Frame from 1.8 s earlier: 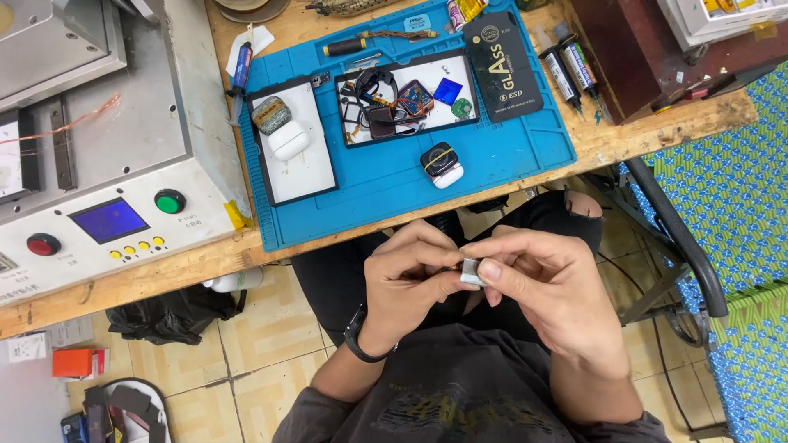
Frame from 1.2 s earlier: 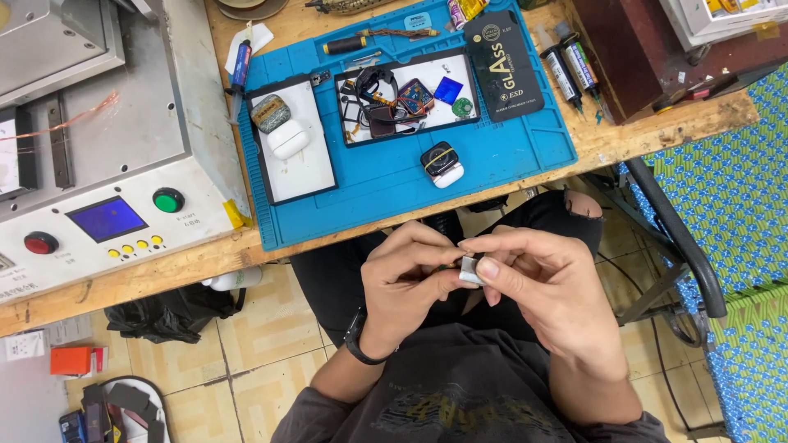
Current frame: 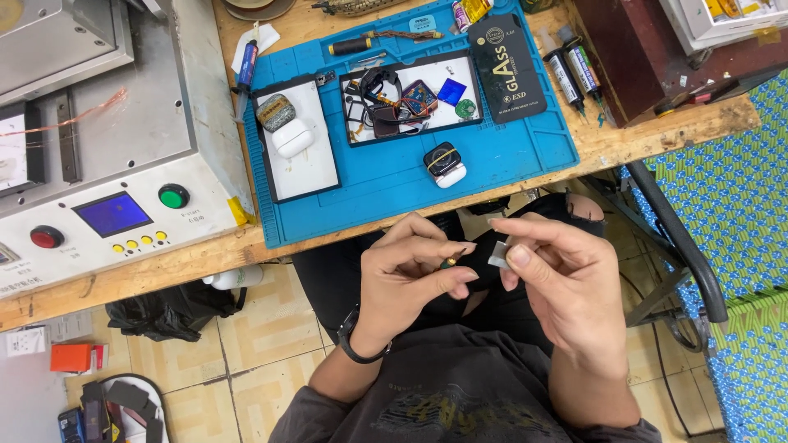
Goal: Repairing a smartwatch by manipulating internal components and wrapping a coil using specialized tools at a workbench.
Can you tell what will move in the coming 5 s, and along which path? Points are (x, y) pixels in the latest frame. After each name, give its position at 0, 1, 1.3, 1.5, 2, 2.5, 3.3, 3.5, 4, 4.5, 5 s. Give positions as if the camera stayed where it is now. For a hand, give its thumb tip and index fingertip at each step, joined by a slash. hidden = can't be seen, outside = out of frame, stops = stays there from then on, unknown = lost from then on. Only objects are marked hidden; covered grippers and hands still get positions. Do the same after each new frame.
small silver rectangular plate: (500, 253) (471, 256) (467, 268) (465, 267) (466, 268) (465, 267) (463, 273) (464, 272) (463, 266) (464, 272) (464, 276)
left hand: (474, 276)/(463, 243) (472, 264)/(464, 251) (474, 277)/(464, 253) (473, 274)/(462, 253) (471, 278)/(463, 256) (470, 277)/(460, 257) (468, 281)/(466, 259) (465, 279)/(465, 255) (460, 271)/(464, 251) (462, 275)/(457, 253) (456, 285)/(456, 261)
right hand: (511, 251)/(502, 224) (482, 255)/(470, 236) (480, 265)/(467, 242) (480, 262)/(467, 243) (479, 264)/(468, 243) (477, 263)/(465, 244) (475, 266)/(465, 244) (477, 265)/(466, 244) (474, 260)/(467, 243) (476, 266)/(465, 247) (476, 273)/(461, 247)

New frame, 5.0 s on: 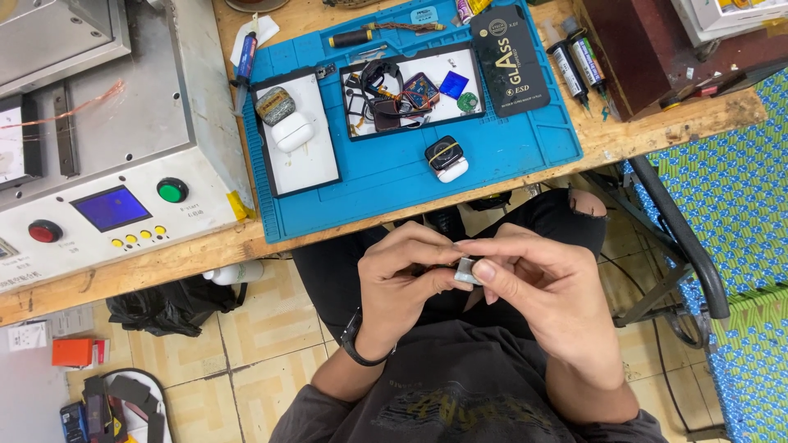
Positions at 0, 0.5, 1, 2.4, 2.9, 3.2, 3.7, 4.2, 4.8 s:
small silver rectangular plate: (467, 271) (466, 263) (467, 261) (528, 179) (480, 114) (455, 81) (420, 34) stops
orange-and-black handled craft knife: hidden hidden hidden hidden hidden hidden hidden (490, 310) (625, 117)
right hand: (477, 269)/(463, 242) (478, 262)/(464, 239) (477, 262)/(464, 234) (538, 170)/(542, 164) (433, 32)/(437, 40) (418, 11)/(419, 13) (619, 174)/(590, 215) (466, 310)/(471, 287) (582, 97)/(573, 97)

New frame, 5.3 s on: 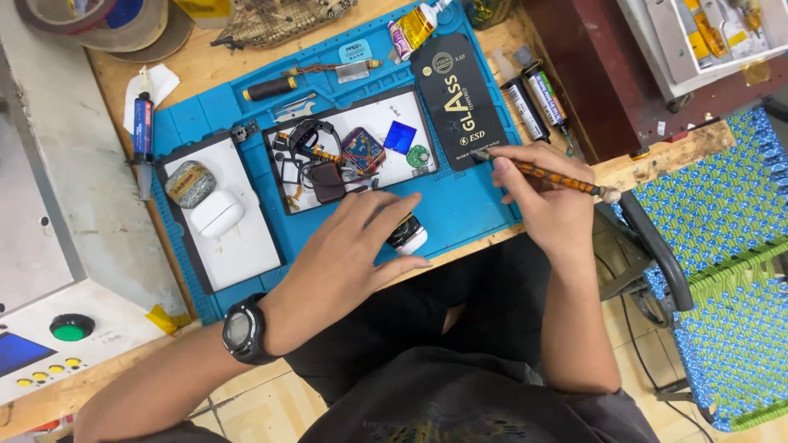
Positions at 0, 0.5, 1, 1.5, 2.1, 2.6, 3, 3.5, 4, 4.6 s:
orange-and-black handled craft knife: (548, 175) (540, 169) (624, 204) (590, 410) outside outside outside outside outside (509, 439)
smartwatch rubber-banded to a copper coil and white case: (405, 233) (397, 233) (393, 244) (376, 322) (388, 343) (375, 369) (373, 384) (369, 388) (370, 390) (378, 376)
left hand: (424, 268)/(419, 198) (413, 256)/(408, 190) (399, 255)/(411, 229) (367, 367)/(403, 304) (389, 399)/(396, 334) (372, 417)/(380, 373) (368, 424)/(374, 387) (361, 427)/(370, 392) (362, 429)/(371, 396) (374, 414)/(379, 376)
right hand: (497, 158)/(489, 154) (493, 153)/(487, 149) (593, 169)/(572, 161) (552, 408)/(536, 368) (497, 439)/(494, 396) outside/(473, 413) outside/(469, 429) outside/(454, 426) outside/(472, 432) (429, 410)/(482, 385)

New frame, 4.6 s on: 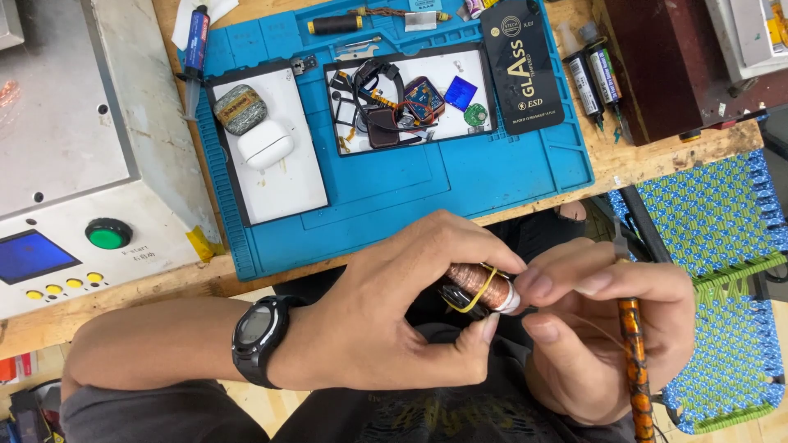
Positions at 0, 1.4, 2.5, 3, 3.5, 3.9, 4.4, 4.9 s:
orange-and-black handled craft knife: (633, 342) (607, 341) (603, 337) (606, 338) (600, 338) (599, 332) (652, 175) (599, 156)
smartwatch rubber-banded to a copper coil and white case: (478, 290) (472, 288) (473, 288) (479, 293) (474, 292) (477, 280) (463, 229) (462, 228)
left hand: (488, 317)/(514, 269) (488, 309)/(515, 270) (491, 306)/(514, 268) (498, 309)/(524, 266) (501, 308)/(524, 264) (494, 297)/(530, 249) (484, 249)/(502, 204) (482, 246)/(502, 203)
right hand: (536, 322)/(600, 295) (520, 300)/(566, 288) (517, 298)/(557, 285) (528, 297)/(560, 287) (523, 296)/(555, 283) (524, 288)/(552, 264) (631, 117)/(589, 124) (555, 111)/(546, 121)

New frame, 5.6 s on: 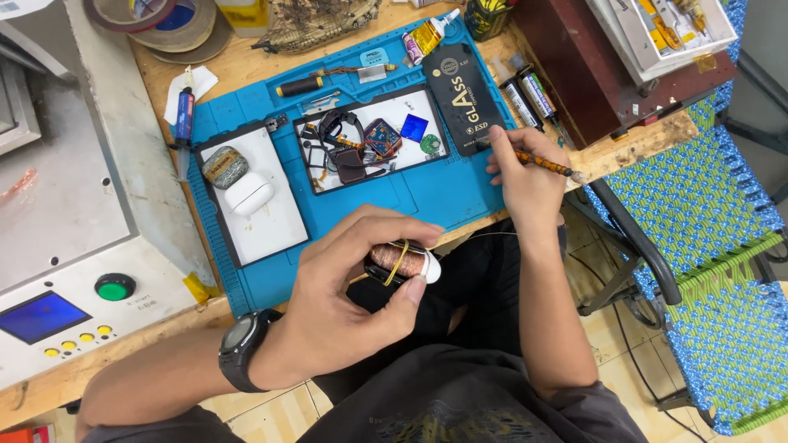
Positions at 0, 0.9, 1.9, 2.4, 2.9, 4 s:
orange-and-black handled craft knife: (536, 160) (550, 365) (538, 363) (540, 358) (561, 314) (542, 318)
smartwatch rubber-banded to a copper coil and white case: (401, 263) (411, 305) (405, 301) (405, 302) (411, 294) (411, 293)
left hand: (421, 275)/(433, 236) (432, 312)/(442, 274) (430, 308)/(437, 269) (430, 307)/(440, 269) (434, 312)/(439, 257) (436, 308)/(439, 257)
right hand: (495, 128)/(489, 143) (498, 359)/(502, 332) (480, 354)/(485, 328) (481, 346)/(482, 325) (515, 303)/(526, 282) (461, 293)/(512, 285)

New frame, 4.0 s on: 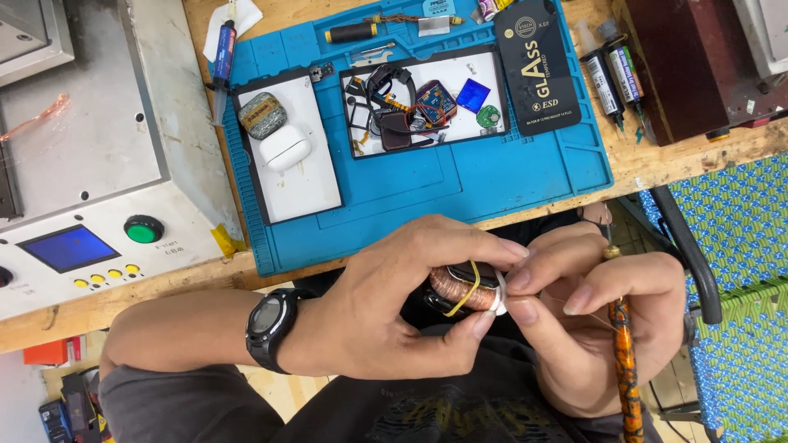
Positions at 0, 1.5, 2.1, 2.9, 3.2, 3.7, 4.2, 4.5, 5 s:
orange-and-black handled craft knife: (623, 345) (664, 290) (539, 161) (596, 111) outside (477, 41) (501, 35) (536, 5) outside
smartwatch rubber-banded to a copper coil and white case: (465, 289) (436, 196) (400, 143) (315, 83) (310, 68) (336, 107) (355, 91) (365, 134) (353, 124)
left hand: (490, 309)/(510, 254) (455, 210)/(444, 127) (415, 155)/(385, 75) (334, 77)/outside (315, 60)/outside (347, 108)/(285, 42) (365, 94)/(317, 33) (381, 137)/(325, 76) (365, 132)/(312, 75)
right hand: (521, 296)/(589, 299) (695, 255)/(657, 204) (510, 109)/(501, 110) (591, 18)/(551, 51) outside outside outside outside outside

